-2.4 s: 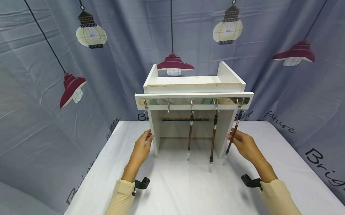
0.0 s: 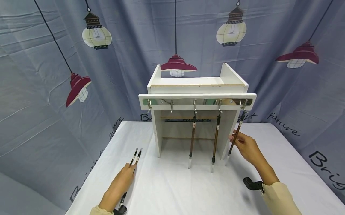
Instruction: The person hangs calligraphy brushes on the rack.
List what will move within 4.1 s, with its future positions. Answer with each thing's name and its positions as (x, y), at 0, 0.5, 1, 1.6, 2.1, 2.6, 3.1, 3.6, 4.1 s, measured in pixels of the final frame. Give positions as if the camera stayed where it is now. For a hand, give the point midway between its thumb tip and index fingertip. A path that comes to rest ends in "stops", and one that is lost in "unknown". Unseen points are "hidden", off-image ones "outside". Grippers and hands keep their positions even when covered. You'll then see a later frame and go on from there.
brown calligraphy brush with black ends: (131, 176) (132, 175) (134, 169) (139, 162) (150, 157) (159, 152) (160, 151) (162, 149) (164, 147)
left hand: (139, 169) (139, 169) (142, 164) (144, 160) (154, 156) (163, 150) (165, 148) (167, 147) (169, 147)

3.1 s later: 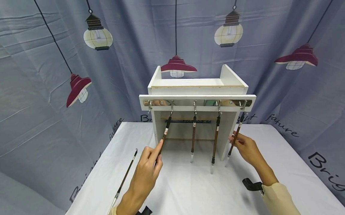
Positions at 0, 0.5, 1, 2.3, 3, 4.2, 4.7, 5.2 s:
brown calligraphy brush with black ends: (160, 151) (162, 149) (164, 147) (167, 143) (170, 140) stops
left hand: (165, 148) (167, 147) (169, 147) (171, 139) (174, 139) (154, 153) (140, 163) (134, 167)

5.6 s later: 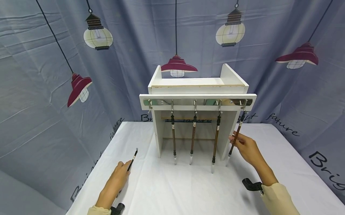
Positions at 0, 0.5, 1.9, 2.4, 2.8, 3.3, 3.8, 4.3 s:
thin dark calligraphy brush: (126, 176) (126, 175) (127, 174) (129, 168) (131, 159) (132, 155) (136, 153) (137, 151)
left hand: (134, 166) (135, 167) (135, 167) (137, 160) (137, 154) (138, 152) (141, 149) (143, 146)

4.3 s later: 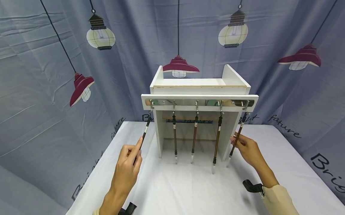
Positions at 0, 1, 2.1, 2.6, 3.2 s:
thin dark calligraphy brush: (139, 150) (141, 147) (149, 143) (153, 141) (154, 136)
left hand: (144, 146) (147, 143) (154, 143) (156, 140) (158, 136)

